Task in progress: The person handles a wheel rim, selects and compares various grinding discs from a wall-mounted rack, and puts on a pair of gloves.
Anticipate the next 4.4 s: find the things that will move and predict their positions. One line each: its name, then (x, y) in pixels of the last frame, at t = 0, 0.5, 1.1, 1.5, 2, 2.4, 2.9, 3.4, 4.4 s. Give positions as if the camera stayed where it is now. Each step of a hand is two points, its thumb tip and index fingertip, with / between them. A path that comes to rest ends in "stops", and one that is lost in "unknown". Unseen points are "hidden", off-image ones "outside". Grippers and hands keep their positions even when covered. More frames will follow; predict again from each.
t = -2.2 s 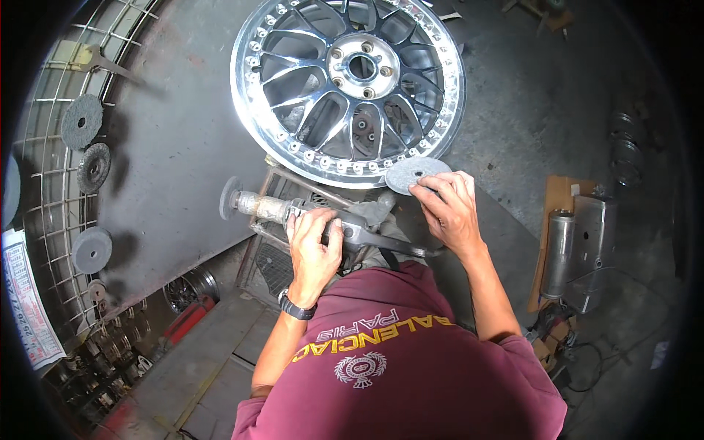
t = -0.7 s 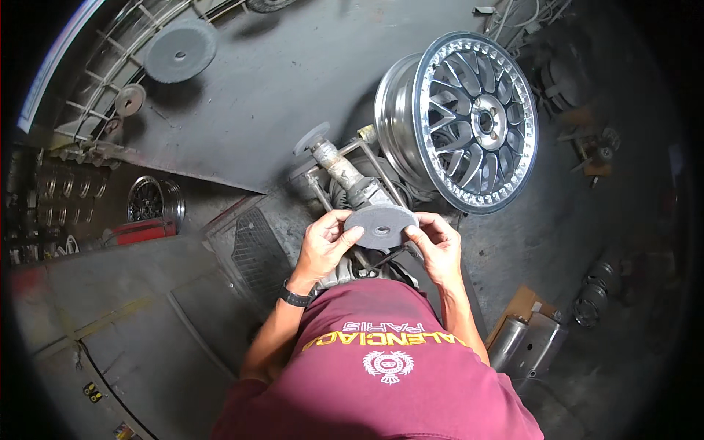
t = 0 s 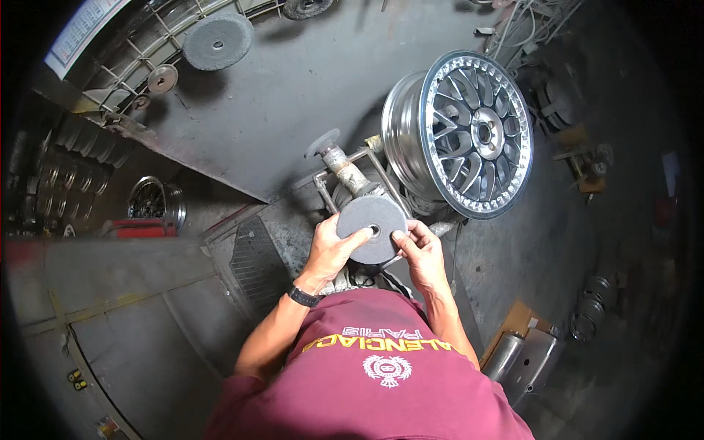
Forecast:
smooth gray abrasive disc: (373, 230) (403, 236) (415, 243) (417, 240) (419, 239) (418, 241) (406, 233) (510, 85) outside
left hand: (370, 231)/(368, 216) (400, 239)/(396, 221) (410, 248)/(407, 232) (415, 244)/(410, 228) (417, 246)/(412, 230) (415, 245)/(410, 231) (402, 235)/(397, 221) (358, 198)/(353, 188) (298, 168)/(297, 164)
right hand: (397, 234)/(395, 227) (425, 239)/(422, 231) (435, 251)/(432, 239) (433, 246)/(431, 232) (434, 248)/(430, 231) (433, 249)/(428, 234) (425, 237)/(420, 226) (529, 107)/(529, 97) outside

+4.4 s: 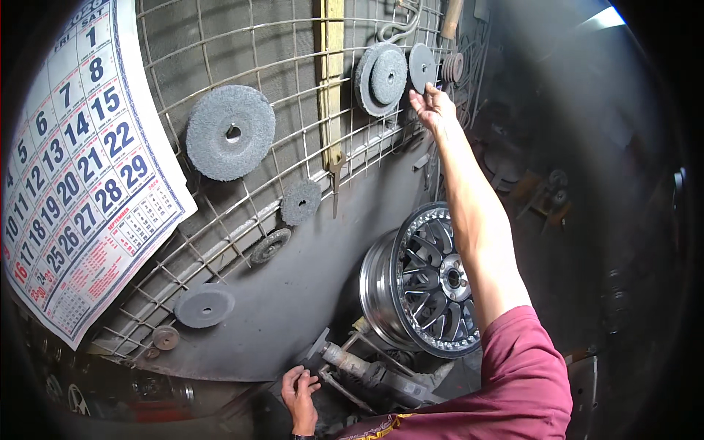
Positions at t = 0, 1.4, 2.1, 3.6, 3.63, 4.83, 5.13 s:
gray abrasive disc: (205, 307) (205, 307) (205, 307) (212, 333) (212, 332) (203, 305) (199, 311)
left hand: (305, 374)/(302, 369) (303, 377)/(299, 371) (309, 389)/(305, 383) (293, 392)/(288, 387) (293, 391)/(288, 386) (292, 404)/(286, 399) (292, 416)/(285, 411)
right hand: (428, 84)/(424, 83) (370, 207)/(392, 168) (264, 299)/(262, 281) (260, 314)/(251, 310) (260, 312)/(253, 308) (242, 283)/(243, 273) (271, 307)/(273, 293)

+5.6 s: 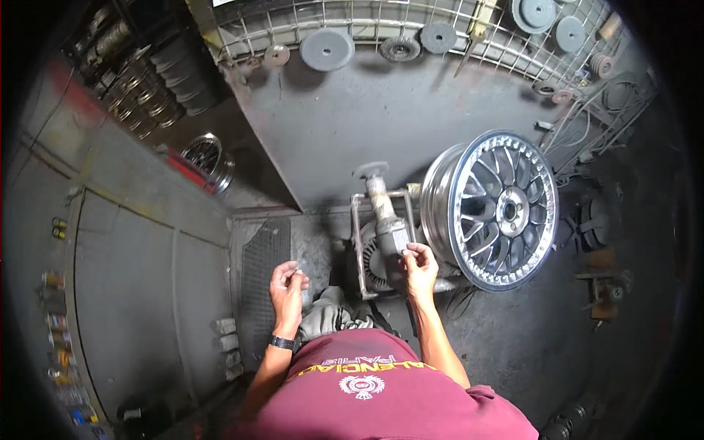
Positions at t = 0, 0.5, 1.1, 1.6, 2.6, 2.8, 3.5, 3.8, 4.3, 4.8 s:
left hand: (298, 272)/(296, 265) (287, 349)/(281, 342) outside outside outside outside outside outside stops
right hand: (405, 252)/(408, 247) (348, 295)/(346, 289) (278, 385)/(274, 382) (318, 415)/(316, 412) outside outside unknown

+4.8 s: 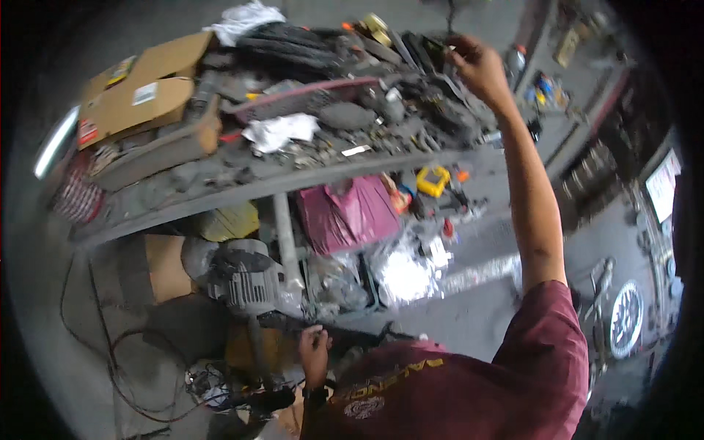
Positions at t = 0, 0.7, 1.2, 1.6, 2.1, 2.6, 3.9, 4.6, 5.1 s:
left hand: (325, 334)/(321, 331) (410, 310)/(408, 304) (521, 338)/(522, 334) (535, 367)/(536, 365) (563, 376)/(562, 375) (562, 418)/(561, 418) (595, 421)/(594, 422) (598, 427)/(596, 428) (607, 427)/(605, 422)
right hand: (449, 53)/(448, 43) (520, 313)/(523, 301) (548, 393)/(548, 390) (536, 431)/(536, 431) (563, 439)/(562, 439) outside unknown

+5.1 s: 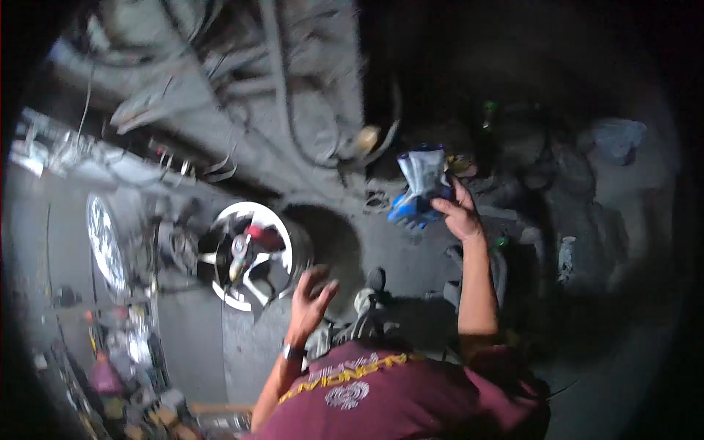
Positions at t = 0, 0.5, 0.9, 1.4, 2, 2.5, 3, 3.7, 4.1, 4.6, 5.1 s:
blue and white work glove: (419, 187) (250, 351) (194, 424) (170, 407) (118, 348) (102, 298) (102, 256) stops
blue and white work glove: (425, 198) (266, 349) (212, 367) (190, 400) (122, 325) (117, 296) (119, 321) (112, 338) (111, 348) (100, 337) (94, 327)
left hand: (333, 285)/(324, 271) (264, 341)/(266, 329) (199, 422)/(195, 409) (179, 406)/(176, 398) (131, 349)/(132, 342) (112, 293)/(115, 288) (116, 266)/(119, 256) (126, 337)/(130, 335) (127, 350)/(127, 348) (114, 338)/(115, 326) (110, 327)/(106, 321)
right hand: (437, 199)/(434, 172) (264, 332)/(260, 324) (199, 347)/(200, 351) (193, 393)/(189, 384) (123, 325)/(124, 318) (114, 283)/(115, 274) (139, 323)/(140, 320) (127, 348)/(126, 345) (125, 352)/(127, 348) (107, 341)/(104, 337) (106, 335)/(103, 332)

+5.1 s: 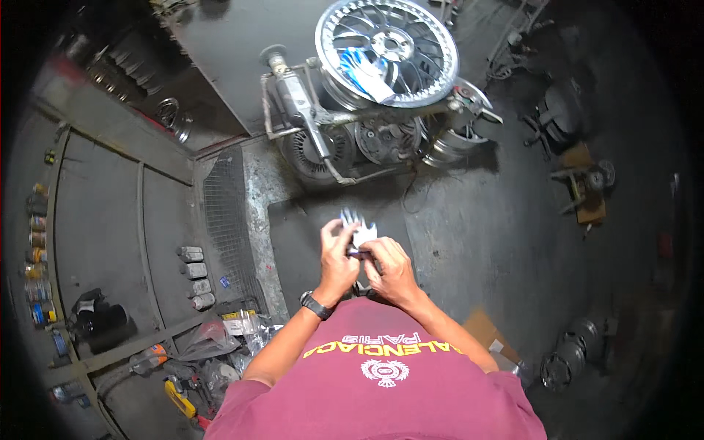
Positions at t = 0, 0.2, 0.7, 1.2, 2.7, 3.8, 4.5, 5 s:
blue and white work glove: (357, 231) (360, 251) (329, 232) (362, 233) (389, 210) (410, 203) (398, 249) (419, 218)
left hand: (352, 249)/(357, 225) (356, 251)/(360, 236) (361, 247)/(356, 244) (351, 221)/(356, 216) (409, 254)/(415, 244) (383, 242)/(382, 229) (408, 249)/(401, 244) (426, 203)/(427, 207)
right hand: (368, 260)/(366, 249) (377, 249)/(374, 243) (336, 255)/(335, 231) (361, 254)/(359, 239) (385, 194)/(377, 177) (436, 182)/(429, 169) (372, 249)/(376, 237) (389, 230)/(387, 215)

